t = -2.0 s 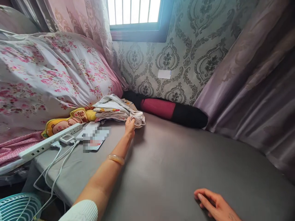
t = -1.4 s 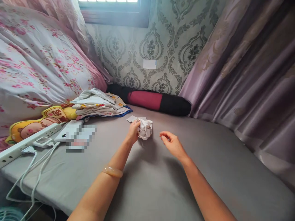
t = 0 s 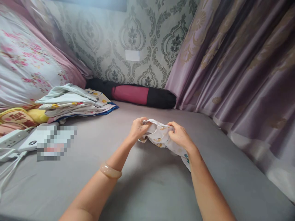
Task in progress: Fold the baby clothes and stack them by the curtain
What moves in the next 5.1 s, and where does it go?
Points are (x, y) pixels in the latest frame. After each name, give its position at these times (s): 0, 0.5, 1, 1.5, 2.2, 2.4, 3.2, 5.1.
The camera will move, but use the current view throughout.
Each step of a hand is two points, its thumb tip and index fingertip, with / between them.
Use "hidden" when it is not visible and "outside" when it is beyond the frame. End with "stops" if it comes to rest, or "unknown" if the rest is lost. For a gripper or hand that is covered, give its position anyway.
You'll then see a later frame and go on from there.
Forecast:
white lion-print baby shirt: (162, 137) (160, 138) (161, 135) (162, 134) (171, 134) (174, 135) (158, 132) (161, 106)
left hand: (150, 123)/(147, 127) (149, 124)/(147, 128) (150, 125)/(148, 120) (151, 132)/(143, 133) (146, 134)/(146, 133) (146, 127)/(147, 126) (136, 92)/(134, 91) (145, 85)/(143, 85)
right hand: (172, 132)/(166, 126) (157, 131)/(154, 126) (167, 122)/(164, 122) (170, 118)/(168, 116) (182, 114)/(180, 111) (187, 113)/(186, 109) (201, 116)/(191, 109) (184, 99)/(179, 100)

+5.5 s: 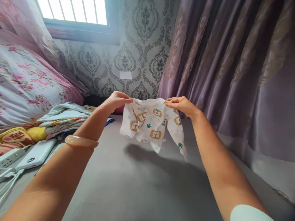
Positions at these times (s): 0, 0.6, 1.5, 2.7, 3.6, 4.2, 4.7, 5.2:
white lion-print baby shirt: (149, 123) (149, 120) (148, 120) (143, 140) (142, 151) stops
right hand: (166, 105)/(166, 106) (167, 102)/(166, 102) (165, 99)/(166, 101) (178, 115)/(174, 110) (160, 126)/(160, 127) (157, 126)/(158, 128) (155, 126)/(156, 127) (155, 128)/(154, 127)

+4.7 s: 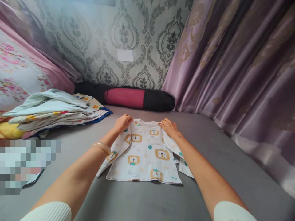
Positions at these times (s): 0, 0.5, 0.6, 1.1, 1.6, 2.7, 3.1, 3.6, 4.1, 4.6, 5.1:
left hand: (132, 120)/(133, 121) (133, 123)/(133, 123) (134, 123)/(135, 123) (138, 123)/(137, 123) (137, 123)/(137, 123) (164, 143)/(164, 138) (166, 144)/(165, 137) (165, 144)/(166, 137) (166, 144)/(165, 137) (167, 144)/(166, 137) (167, 145)/(168, 139)
right hand: (160, 124)/(161, 125) (159, 126)/(158, 124) (158, 126)/(157, 124) (156, 124)/(156, 125) (156, 124)/(156, 124) (185, 165)/(186, 159) (185, 154)/(179, 145) (179, 156)/(175, 156) (178, 156)/(179, 156) (201, 142)/(196, 139) (200, 133)/(197, 130)

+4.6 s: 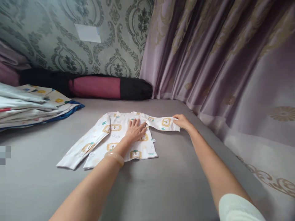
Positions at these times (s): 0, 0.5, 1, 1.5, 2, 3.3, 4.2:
left hand: (146, 129)/(145, 122) (146, 129)/(147, 124) (146, 130)/(148, 125) (146, 130)/(148, 125) (147, 130)/(148, 126) (146, 129)/(145, 125) (123, 145)/(120, 135)
right hand: (174, 122)/(171, 120) (174, 115)/(172, 113) (175, 117)/(176, 117) (179, 120)/(177, 120) (143, 113)/(142, 112) (170, 121)/(171, 118) (129, 120)/(132, 115)

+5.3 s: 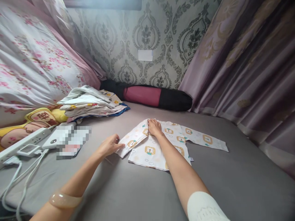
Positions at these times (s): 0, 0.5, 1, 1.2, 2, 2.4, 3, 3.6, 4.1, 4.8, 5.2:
left hand: (124, 144)/(119, 142) (123, 141)/(117, 142) (114, 116)/(115, 114) (114, 111)/(115, 110) (116, 111)/(117, 109) (135, 125)/(135, 123) (135, 127)/(136, 128) (140, 128)/(142, 125) (141, 129)/(143, 126) (145, 134)/(146, 130) (145, 134)/(146, 130)
right hand: (149, 124)/(147, 121) (149, 123)/(148, 120) (145, 124)/(148, 120) (144, 124)/(148, 120) (139, 124)/(148, 120) (140, 124)/(148, 119) (141, 123)/(148, 119) (145, 116)/(144, 117) (144, 116)/(144, 117) (151, 134)/(152, 127) (168, 136)/(169, 130)

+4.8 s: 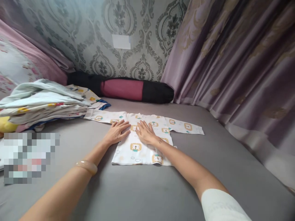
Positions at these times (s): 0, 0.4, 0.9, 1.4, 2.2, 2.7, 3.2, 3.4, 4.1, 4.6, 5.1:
left hand: (129, 131)/(131, 126) (129, 131)/(131, 126) (144, 149)/(146, 141) (136, 160)/(138, 147) (121, 153)/(115, 155) (121, 154)/(114, 157) (120, 148)/(121, 145) (141, 138)/(143, 135) (142, 125)/(139, 120) stops
right hand: (136, 129)/(137, 123) (154, 129)/(154, 123) (150, 149)/(148, 138) (161, 172)/(151, 162) (180, 166)/(175, 168) (159, 143)/(160, 135) (159, 141)/(161, 134) (151, 139)/(154, 131) (152, 123)/(156, 118) (152, 121)/(155, 116) unknown

